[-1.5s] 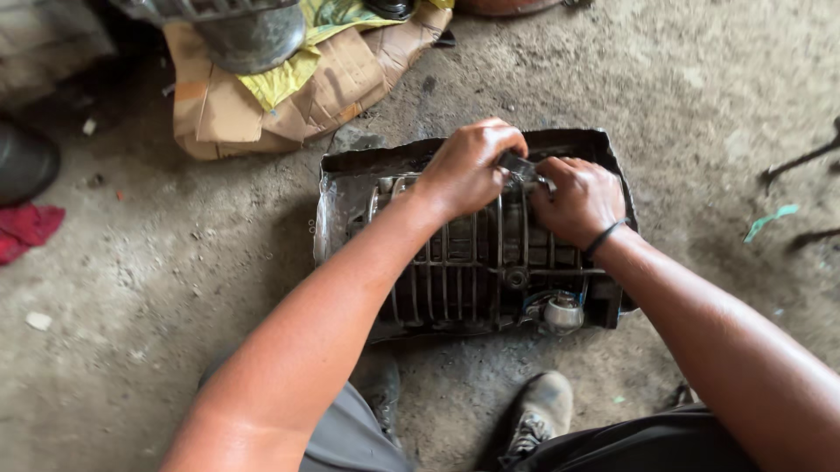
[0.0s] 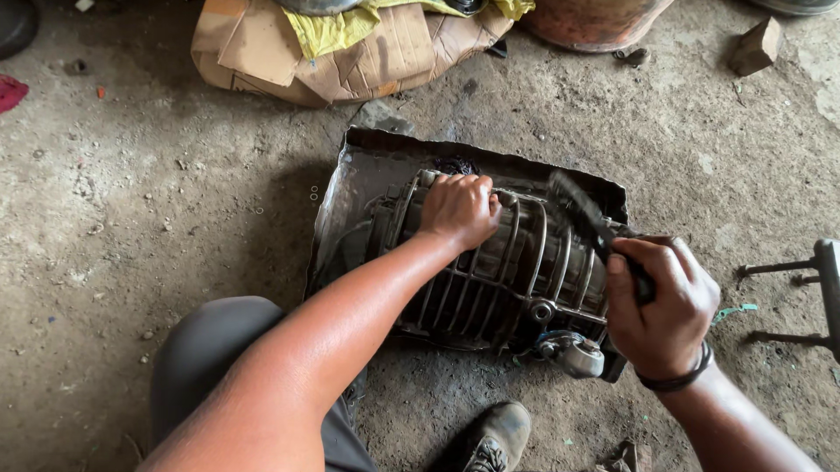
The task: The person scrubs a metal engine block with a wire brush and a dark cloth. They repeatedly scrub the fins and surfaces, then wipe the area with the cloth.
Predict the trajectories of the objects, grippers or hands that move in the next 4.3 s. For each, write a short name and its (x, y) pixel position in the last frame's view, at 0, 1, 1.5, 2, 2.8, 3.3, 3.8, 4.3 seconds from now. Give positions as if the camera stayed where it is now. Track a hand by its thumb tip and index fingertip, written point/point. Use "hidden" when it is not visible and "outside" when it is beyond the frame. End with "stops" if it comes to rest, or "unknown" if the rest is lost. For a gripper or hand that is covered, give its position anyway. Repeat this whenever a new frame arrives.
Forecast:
ribbed metal engine block: (492, 269) (501, 274) (510, 275) (509, 268) (515, 263) (509, 257) stops
black-handled wire brush: (601, 233) (561, 213) (566, 207) (571, 239) (580, 241) (586, 244) (575, 257) (574, 269)
left hand: (489, 198)/(482, 204) (495, 199)/(485, 202) (498, 202)/(487, 203) (508, 203)/(494, 195) (507, 203)/(495, 195) (496, 198)/(486, 196) (494, 193)/(486, 191) (493, 190)/(487, 193)
right hand: (612, 248)/(617, 243) (576, 247)/(569, 233) (563, 223)/(553, 219) (568, 274)/(567, 283) (598, 311)/(592, 310) (593, 285)/(594, 295) (591, 323)/(595, 326) (584, 329)/(590, 336)

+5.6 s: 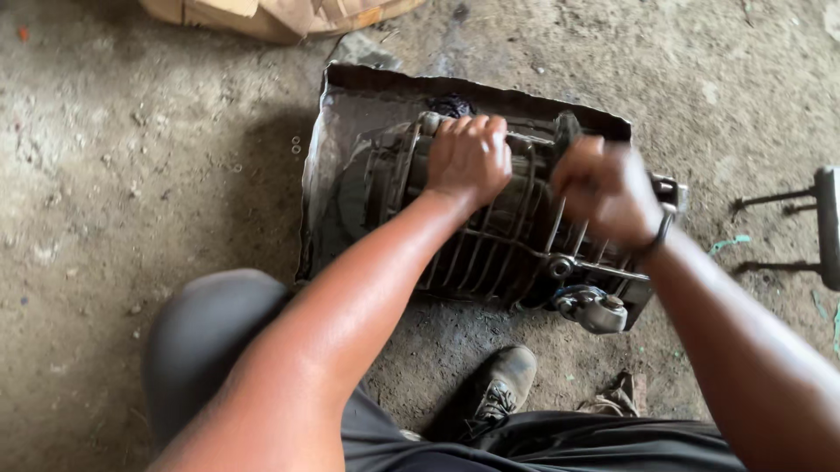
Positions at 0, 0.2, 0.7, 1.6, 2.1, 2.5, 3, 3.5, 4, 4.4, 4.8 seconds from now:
ribbed metal engine block: (518, 220) (520, 216) (530, 218) (522, 227) (515, 226) (516, 229) (510, 227) (513, 227) (589, 237) stops
black-handled wire brush: (572, 151) (587, 265) (601, 255) (666, 190) (671, 196) (633, 173) (609, 162) (789, 166) (721, 157) (599, 108) (308, 135)
left hand: (502, 138)/(496, 137) (498, 138)/(492, 145) (506, 135)/(501, 139) (501, 139)/(496, 143) (495, 139)/(493, 144) (496, 140)/(492, 145) (494, 142)/(489, 143) (511, 141)/(501, 134) (654, 156)/(642, 113) (589, 147)/(571, 125) (312, 120)/(304, 126)
right hand: (567, 180)/(559, 190) (577, 370)/(583, 379) (582, 343)/(584, 346) (692, 238)/(692, 175) (646, 223)/(642, 210) (603, 221)/(604, 216) (591, 214)/(577, 195) (802, 178)/(830, 155) (740, 171)/(749, 153) (675, 198)/(687, 162) (697, 160)/(720, 141)

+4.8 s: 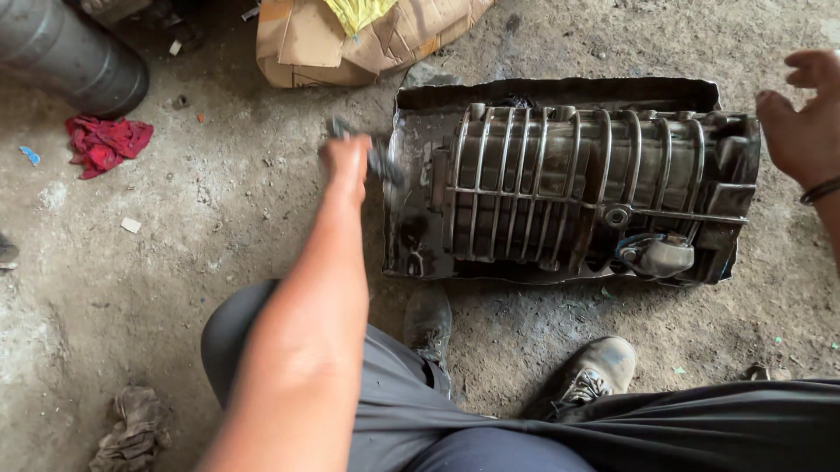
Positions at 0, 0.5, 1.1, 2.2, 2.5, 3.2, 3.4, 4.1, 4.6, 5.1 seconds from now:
ribbed metal engine block: (597, 191) (597, 191) (621, 161) (619, 155) (613, 161) (619, 179) (618, 178) (593, 164) (561, 172) (561, 185)
black-handled wire brush: (367, 152) hidden hidden hidden hidden hidden hidden (405, 242) stops
dark wet cloth: hidden hidden (721, 202) (721, 202) (721, 202) (721, 202) (721, 202) (741, 175) (756, 155) (700, 153)
left hand: (368, 139)/(364, 146) (370, 208)/(363, 213) (653, 143)/(654, 108) (636, 148)/(636, 121) (628, 155)/(625, 129) (612, 167)/(610, 145) (617, 167)/(622, 140) (622, 159)/(624, 128) (619, 156)/(627, 121) (639, 156)/(668, 134)
right hand: (762, 102)/(791, 74) (788, 132)/(817, 116) (664, 229)/(676, 217) (795, 158)/(793, 159) outside (769, 314)/(778, 303) (686, 246)/(678, 223) (638, 244)/(643, 241) (761, 170)/(751, 145) (719, 154)/(737, 144)

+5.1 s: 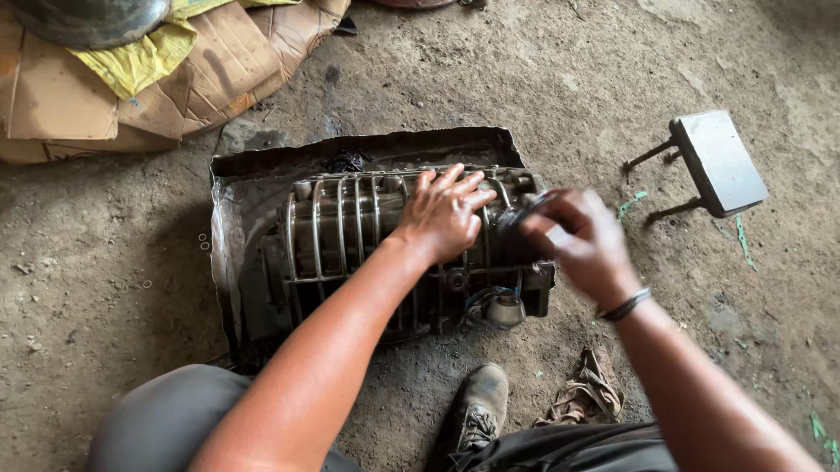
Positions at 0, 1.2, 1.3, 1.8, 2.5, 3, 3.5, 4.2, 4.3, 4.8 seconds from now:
ribbed metal engine block: (409, 252) (413, 254) (412, 249) (418, 247) (416, 252) (417, 253) (415, 253) (422, 254) (421, 253) (441, 245)
dark wet cloth: (522, 226) (534, 214) (531, 203) (528, 225) (523, 257) (510, 231) (497, 206) (504, 214) (519, 216) hidden
left hand: (472, 216)/(489, 192) (473, 212)/(485, 184) (474, 211)/(484, 184) (476, 218)/(482, 171) (478, 215)/(482, 172) (473, 209)/(479, 168) (475, 207)/(479, 172) (473, 208)/(483, 172) (471, 205)/(482, 177) (475, 215)/(484, 192)
right hand: (534, 220)/(544, 210) (525, 244)/(527, 218) (525, 232)/(529, 204) (486, 164)/(500, 150) (523, 270)/(517, 236) (489, 164)/(509, 137) (508, 238)/(491, 199) (505, 213)/(504, 199) (532, 208)/(526, 203) (521, 223)/(519, 223)

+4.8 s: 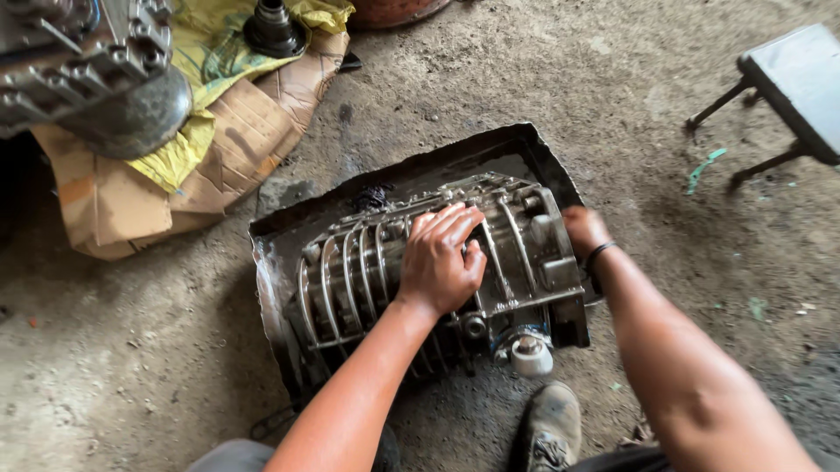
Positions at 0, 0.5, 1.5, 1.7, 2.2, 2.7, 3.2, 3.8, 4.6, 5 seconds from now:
ribbed metal engine block: (440, 282) (459, 264) (435, 277) (424, 277) (410, 289) (405, 291) (401, 290) (402, 290) (400, 286) (413, 286)
dark wet cloth: hidden hidden hidden (573, 194) (460, 248) hidden hidden hidden (485, 215) (498, 218)
left hand: (470, 243)/(477, 216) (474, 242)/(482, 213) (465, 232)/(468, 204) (463, 221)/(459, 197) (443, 212)/(448, 178) (456, 211)/(439, 172) (458, 208)/(442, 169) (460, 209)/(435, 168) (458, 202)/(446, 178) (463, 201)/(449, 180)
right hand: (556, 217)/(554, 217) (532, 269)/(527, 265) (549, 237)/(542, 230) (582, 190)/(568, 176) (468, 281)/(457, 221) (449, 212)/(442, 171) (465, 252)/(457, 223) (445, 202)/(447, 175) (493, 224)/(480, 194) (472, 176)/(471, 160)

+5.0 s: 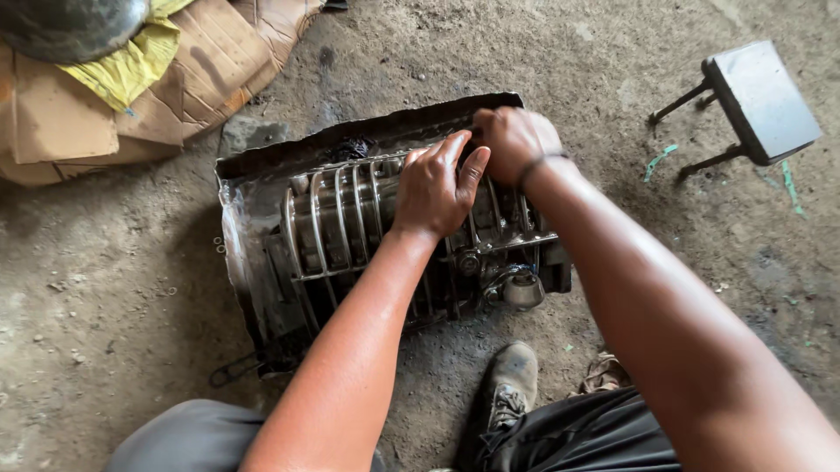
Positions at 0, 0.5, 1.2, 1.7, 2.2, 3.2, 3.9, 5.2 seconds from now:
ribbed metal engine block: (420, 236) (410, 235) (411, 240) (430, 251) (435, 236) (423, 245) (413, 249) (423, 246)
dark wet cloth: (510, 177) (526, 182) (524, 154) (541, 206) (518, 128) (542, 214) (506, 180) (493, 185)
left hand: (488, 151)/(469, 133) (487, 154)/(471, 149) (497, 162)/(472, 152) (554, 232)/(554, 166) (528, 129)/(498, 126) (530, 217)/(539, 196) (493, 177)/(500, 160) (500, 176)/(493, 154)
right hand: (484, 136)/(482, 122) (548, 193)/(560, 182) (514, 179)/(538, 139) (580, 211)/(588, 158) (583, 192)/(568, 179) (563, 187)/(543, 198) (547, 187)/(532, 206) (557, 188)/(543, 215)

